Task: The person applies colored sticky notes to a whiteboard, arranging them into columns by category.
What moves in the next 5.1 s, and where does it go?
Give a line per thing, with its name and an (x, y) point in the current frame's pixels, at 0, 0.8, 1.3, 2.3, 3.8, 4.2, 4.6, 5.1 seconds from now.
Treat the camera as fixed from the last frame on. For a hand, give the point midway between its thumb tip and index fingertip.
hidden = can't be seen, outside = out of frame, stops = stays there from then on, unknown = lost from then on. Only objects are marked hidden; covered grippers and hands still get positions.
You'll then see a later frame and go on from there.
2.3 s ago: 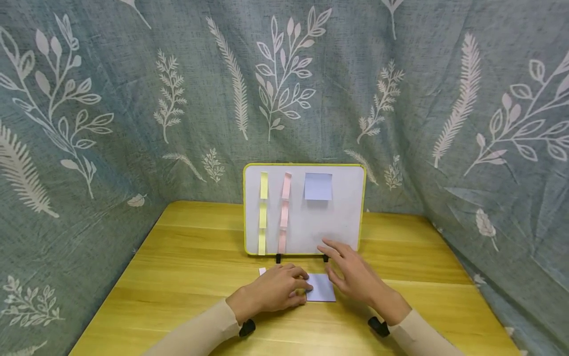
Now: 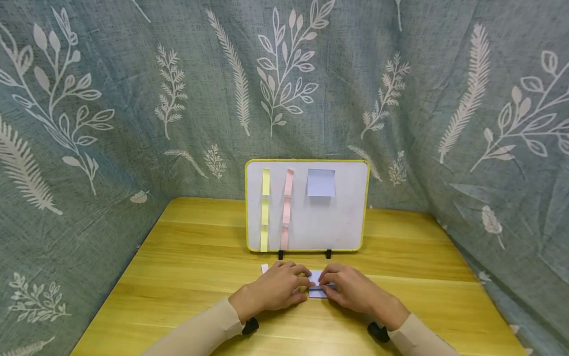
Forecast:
light blue square sticky note: (319, 282) (318, 281) (319, 279) (322, 272) (324, 262) (336, 247) (338, 236) (334, 229)
left hand: (317, 287) (314, 286) (316, 291) (319, 298) stops
right hand: (326, 284) (325, 282) (327, 278) (330, 266) (335, 250) (347, 239) (349, 232) (348, 228)

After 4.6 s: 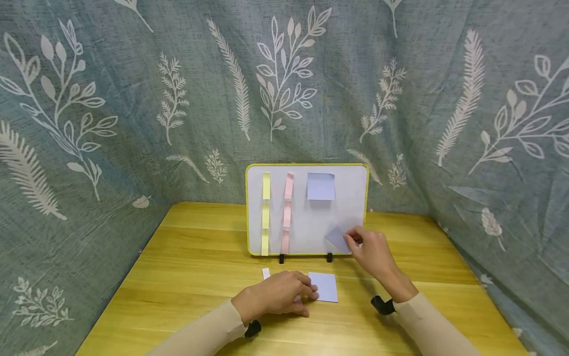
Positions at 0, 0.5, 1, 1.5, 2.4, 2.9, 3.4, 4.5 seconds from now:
light blue square sticky note: (338, 238) (334, 231) (329, 222) (328, 217) (323, 213) (320, 211) (319, 211) (318, 216)
left hand: (319, 301) (320, 302) (320, 301) (323, 283) (310, 195) (310, 182) (313, 185) (315, 184)
right hand: (349, 235) (348, 231) (343, 227) (341, 225) (334, 220) (330, 218) (329, 219) (324, 224)

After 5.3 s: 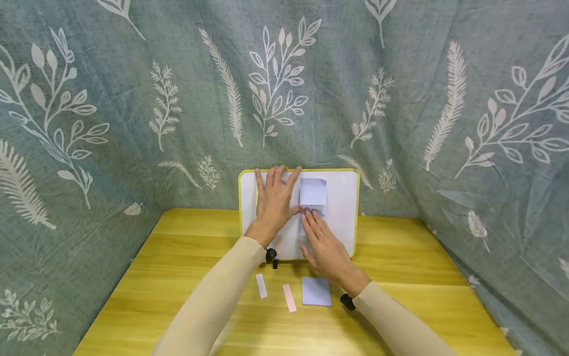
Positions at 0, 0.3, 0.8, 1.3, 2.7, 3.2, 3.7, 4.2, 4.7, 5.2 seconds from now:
left hand: (307, 189) (307, 189) (307, 190) (307, 190) (314, 248) (311, 283) (311, 289) stops
right hand: (309, 230) (308, 229) (316, 228) (329, 227) (330, 251) (326, 268) (322, 284) (321, 291) stops

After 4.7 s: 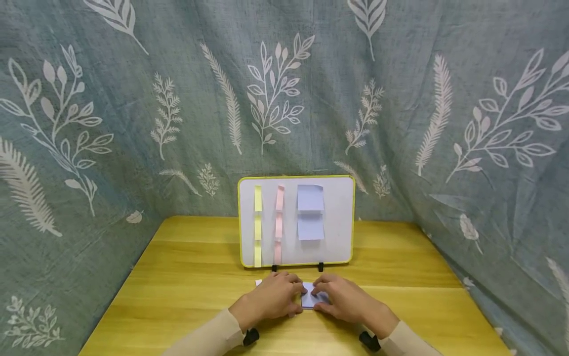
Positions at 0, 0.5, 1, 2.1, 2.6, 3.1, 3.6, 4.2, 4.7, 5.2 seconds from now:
light blue square sticky note: (313, 295) (311, 291) (311, 290) (312, 287) (313, 280) (315, 277) (317, 273) (323, 270) (337, 260) (325, 251)
left hand: (311, 296) (311, 296) (311, 294) (311, 307) (311, 307) (311, 307) (311, 312) stops
right hand: (319, 296) (318, 293) (319, 291) (317, 280) (320, 271) (321, 267) (324, 262) (334, 256) (346, 249) (337, 251)

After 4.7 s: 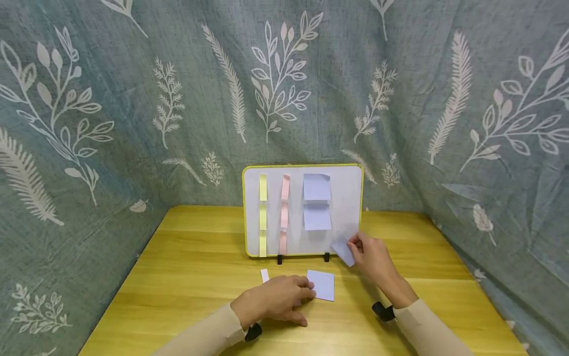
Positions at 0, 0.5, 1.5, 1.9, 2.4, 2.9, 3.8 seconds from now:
light blue square sticky note: (343, 252) (332, 243) (316, 239) (316, 239) (315, 240) (315, 242) (311, 245)
left hand: (317, 305) (318, 304) (309, 262) (308, 258) (313, 250) (314, 252) unknown
right hand: (353, 241) (343, 243) (328, 246) (327, 244) (326, 245) (325, 246) (316, 251)

